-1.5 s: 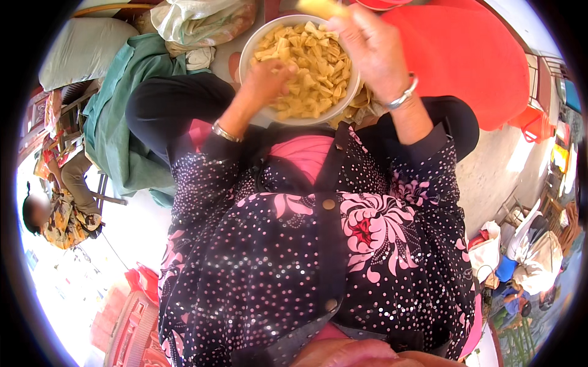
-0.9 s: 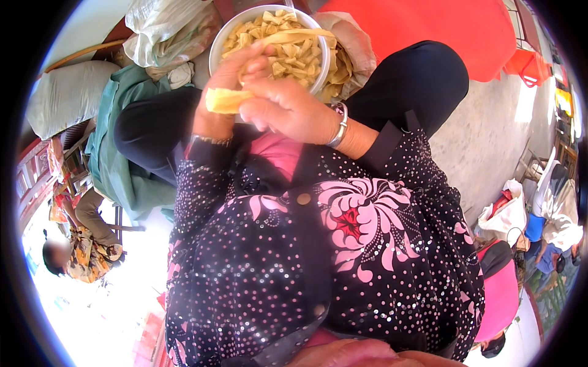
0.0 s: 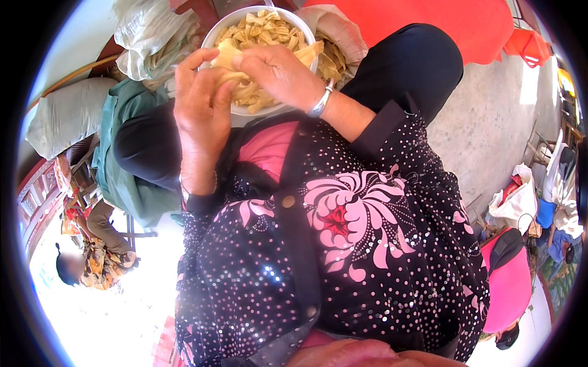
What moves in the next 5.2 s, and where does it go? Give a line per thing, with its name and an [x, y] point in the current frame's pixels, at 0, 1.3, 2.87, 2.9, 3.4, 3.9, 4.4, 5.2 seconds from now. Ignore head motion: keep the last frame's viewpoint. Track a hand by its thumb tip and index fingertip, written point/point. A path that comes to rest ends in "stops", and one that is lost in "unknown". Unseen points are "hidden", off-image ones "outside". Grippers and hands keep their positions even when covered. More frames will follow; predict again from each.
long yellow tofu skin strip: [230, 59] [258, 75] [260, 69] [260, 70] [224, 42] outside [284, 8] [228, 110]
left hand: [229, 80]/[229, 74] [259, 61]/[262, 47] [241, 58]/[257, 62] [242, 58]/[257, 61] [191, 42]/[197, 40] outside [224, 63]/[223, 78] [247, 54]/[269, 60]
right hand: [237, 64]/[253, 74] [263, 55]/[255, 64] [283, 75]/[289, 69] [278, 76]/[284, 70] [250, 40]/[269, 44] outside outside [233, 119]/[238, 120]

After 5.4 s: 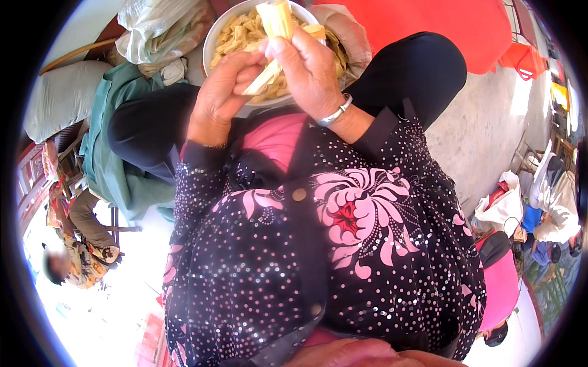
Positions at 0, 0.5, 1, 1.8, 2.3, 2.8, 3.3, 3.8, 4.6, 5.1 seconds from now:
long yellow tofu skin strip: [277, 37] [254, 45] [260, 45] [265, 44] [280, 63] [280, 51] [277, 56] [247, 5] outside [258, 13]
left hand: [255, 52]/[263, 56] [253, 61]/[256, 52] [245, 35]/[256, 29] [278, 39]/[285, 32] [257, 38]/[295, 43] [236, 30]/[276, 33] [269, 44]/[277, 47] outside outside [245, 46]/[241, 51]
right hand: [272, 45]/[268, 53] [262, 49]/[269, 64] [268, 51]/[265, 43] [290, 40]/[281, 57] [297, 39]/[294, 34] [316, 44]/[316, 51] [289, 59]/[291, 60] [278, 0]/[295, 8] outside [266, 22]/[277, 28]

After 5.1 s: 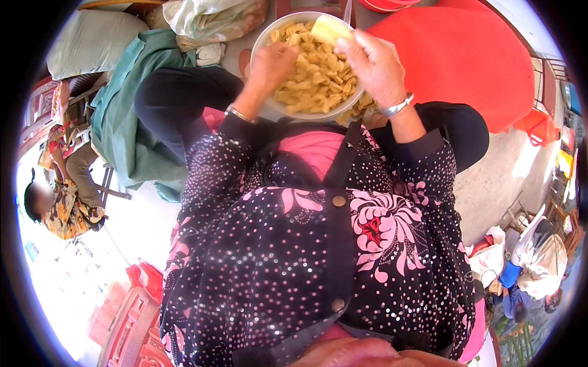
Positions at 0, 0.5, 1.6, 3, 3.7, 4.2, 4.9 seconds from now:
long yellow tofu skin strip: [331, 31] [261, 132] [317, 66] [344, 69] [324, 67] [321, 35] [393, 33]
left hand: [298, 53]/[291, 56] [342, 71]/[343, 84] [324, 66]/[322, 65] [300, 27]/[335, 40] [319, 52]/[329, 58] [287, 16]/[294, 20] outside
right hand: [338, 44]/[342, 51] [274, 136]/[281, 135] [334, 74]/[326, 74] [370, 80]/[370, 84] [328, 80]/[326, 84] [346, 45]/[354, 55] outside

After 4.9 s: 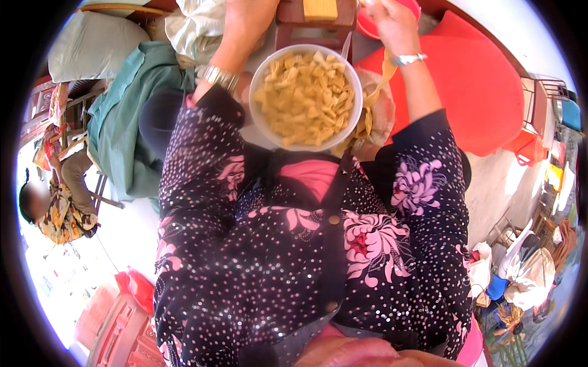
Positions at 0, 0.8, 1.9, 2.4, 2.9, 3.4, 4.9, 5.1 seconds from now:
long yellow tofu skin strip: [386, 72] [313, 86] [320, 97] [316, 110] [343, 110] [348, 114] [341, 111] [335, 109]
left hand: outside [330, 109]/[335, 113] [312, 120]/[311, 119] [318, 113]/[317, 109] [334, 96]/[346, 87] [348, 118]/[356, 87] [304, 81]/[335, 91] [297, 76]/[327, 87]
right hand: [372, 3]/[373, 13] [322, 101]/[321, 105] [326, 105]/[324, 112] [326, 113]/[319, 111] [352, 105]/[340, 105] [364, 105]/[345, 111] [388, 107]/[373, 114] [371, 109]/[360, 113]

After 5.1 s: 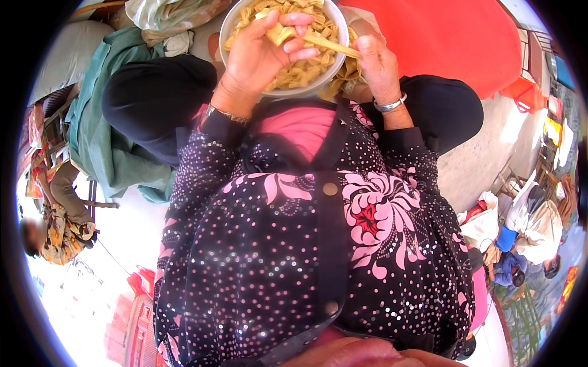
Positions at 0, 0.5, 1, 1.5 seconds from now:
long yellow tofu skin strip: [322, 42] [313, 49] [307, 45] [285, 32]
left hand: [271, 10]/[309, 19] [307, 31]/[312, 37] [309, 34]/[314, 37] [312, 35]/[315, 37]
right hand: [364, 40]/[351, 48] [324, 55]/[318, 57] [311, 57]/[305, 57] [320, 49]/[314, 62]

